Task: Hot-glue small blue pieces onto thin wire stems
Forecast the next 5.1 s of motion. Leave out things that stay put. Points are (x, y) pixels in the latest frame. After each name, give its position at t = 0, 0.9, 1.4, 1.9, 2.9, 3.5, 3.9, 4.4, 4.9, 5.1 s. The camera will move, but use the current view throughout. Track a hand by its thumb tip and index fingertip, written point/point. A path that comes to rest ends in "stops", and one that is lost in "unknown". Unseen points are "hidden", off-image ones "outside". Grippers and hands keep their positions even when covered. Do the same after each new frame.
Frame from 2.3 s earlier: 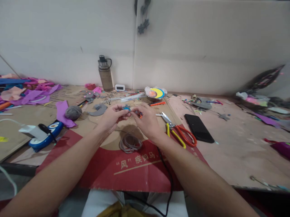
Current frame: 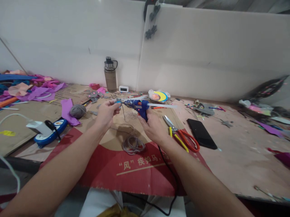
small blue felt star: (119, 101) (120, 103) (124, 105) (126, 107) (129, 109) (130, 111) (131, 112) (130, 112) (128, 109) (127, 109)
blue hot glue gun: (140, 106) (149, 105) (157, 117) stops
left hand: (123, 103)/(118, 104) (123, 105)/(119, 105) (127, 107)/(123, 107) (129, 111)/(125, 109) (131, 113)/(129, 111) (133, 115)/(132, 113) (133, 116)/(134, 113) (133, 116)/(132, 113) (130, 113)/(128, 106) (130, 112)/(128, 105)
right hand: (138, 115)/(137, 107) (144, 112)/(144, 110) (134, 111)/(138, 108) (134, 111)/(134, 112) (135, 110)/(136, 114) stops

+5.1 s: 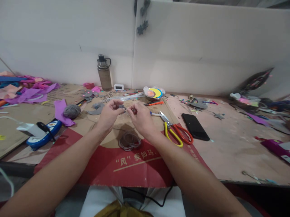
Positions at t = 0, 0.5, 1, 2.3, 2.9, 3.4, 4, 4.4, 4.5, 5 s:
small blue felt star: (122, 107) (125, 108) (127, 109) (126, 110) (127, 109) (130, 111) (124, 107) (110, 96) (109, 95) (113, 98)
left hand: (124, 110)/(123, 103) (126, 109)/(124, 101) (129, 110)/(128, 106) (127, 107)/(127, 108) (128, 107)/(126, 107) (130, 109)/(129, 110) (122, 105)/(120, 107) (109, 96)/(108, 97) (107, 94)/(105, 95) (111, 98)/(109, 98)
right hand: (128, 109)/(129, 111) (128, 107)/(130, 113) (131, 109)/(131, 110) (129, 108)/(131, 113) (129, 108)/(131, 113) (132, 109)/(132, 111) (131, 111)/(130, 113) (121, 124)/(122, 127) (136, 111)/(135, 115) (144, 117)/(145, 119)

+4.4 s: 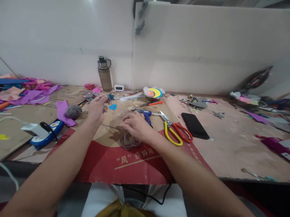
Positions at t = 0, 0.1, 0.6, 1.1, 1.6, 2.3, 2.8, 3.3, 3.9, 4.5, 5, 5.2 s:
small blue felt star: (111, 96) (110, 95) (114, 98) (116, 101) (118, 101) (118, 102) (116, 101) (122, 102) (123, 104) (125, 106) stops
blue hot glue gun: (146, 115) (146, 115) (145, 113) (140, 103) (137, 103) (135, 104) (145, 102) (150, 118) stops
left hand: (109, 96)/(108, 97) (108, 95)/(106, 95) (112, 98)/(110, 99) (114, 100)/(111, 102) (116, 100)/(114, 102) (116, 100)/(114, 103) (115, 100)/(112, 102) (118, 103)/(119, 103) (121, 103)/(121, 103) (125, 105)/(124, 106) (128, 107)/(127, 107) (126, 105)/(124, 107)
right hand: (122, 124)/(123, 126) (136, 110)/(135, 114) (145, 117)/(145, 118) (139, 113)/(138, 104) (137, 114)/(136, 101) (136, 114)/(135, 101) (142, 109)/(141, 107) (137, 108)/(139, 106) (124, 105)/(125, 107) (127, 104)/(128, 102) (128, 106)/(128, 107) (126, 107)/(126, 108)

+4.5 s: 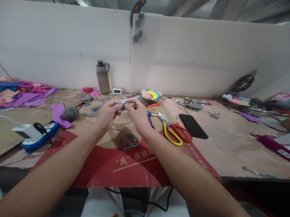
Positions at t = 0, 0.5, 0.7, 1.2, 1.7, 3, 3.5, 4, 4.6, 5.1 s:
small blue felt star: (123, 106) (125, 108) (123, 108) (126, 107) (124, 107) (113, 101) (115, 104) (116, 105) stops
blue hot glue gun: (149, 116) (149, 116) (149, 116) (149, 116) (149, 116) (142, 109) (137, 103) (133, 107) stops
left hand: (124, 105)/(122, 105) (126, 106)/(125, 107) (124, 105)/(122, 107) (125, 106)/(124, 106) (125, 105)/(123, 108) (114, 99)/(113, 102) (115, 102)/(113, 105) (115, 103)/(115, 106) stops
right hand: (125, 104)/(127, 103) (126, 106)/(126, 108) (125, 107)/(124, 108) (128, 105)/(128, 108) (127, 106)/(127, 109) (143, 114)/(143, 114) (135, 115)/(134, 111) (130, 115)/(130, 108) stops

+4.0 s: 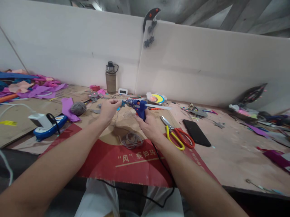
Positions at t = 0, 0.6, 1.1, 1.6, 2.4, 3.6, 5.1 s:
small blue felt star: (123, 104) (123, 103) (124, 103) (121, 101) (127, 102) (132, 106) (126, 104)
blue hot glue gun: (140, 107) (140, 107) (140, 107) (145, 112) (153, 118) stops
left hand: (122, 102)/(122, 105) (123, 102)/(121, 105) (123, 102)/(121, 105) (121, 100)/(117, 103) (124, 101)/(124, 102) (133, 105)/(131, 106) (129, 104)/(126, 106)

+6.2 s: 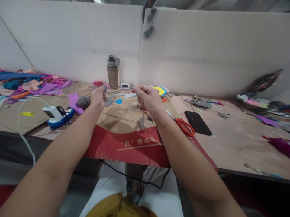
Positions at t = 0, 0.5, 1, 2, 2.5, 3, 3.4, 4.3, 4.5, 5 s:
small blue felt star: (105, 89) (101, 90) (119, 87) (128, 97) (124, 95) (124, 95) (122, 95) (124, 96) stops
blue hot glue gun: (146, 110) (146, 110) (146, 110) (146, 110) (146, 110) (145, 101) (136, 92) (131, 95) stops
coiled gray yarn strand: (142, 122) (139, 127) (138, 136) stops
left hand: (106, 87)/(103, 89) (100, 88)/(98, 90) (121, 88)/(120, 89) (129, 96)/(128, 98) (125, 95)/(123, 96) (124, 95)/(122, 96) (124, 95)/(121, 96) (125, 96)/(123, 97) stops
right hand: (134, 87)/(132, 92) (148, 61)/(145, 68) (135, 88)/(138, 87) (132, 97)/(130, 102) (144, 102)/(149, 105) (148, 106)/(148, 107) (142, 100)/(142, 97) (137, 102)/(137, 99) (137, 102)/(137, 97) (137, 102)/(136, 96)

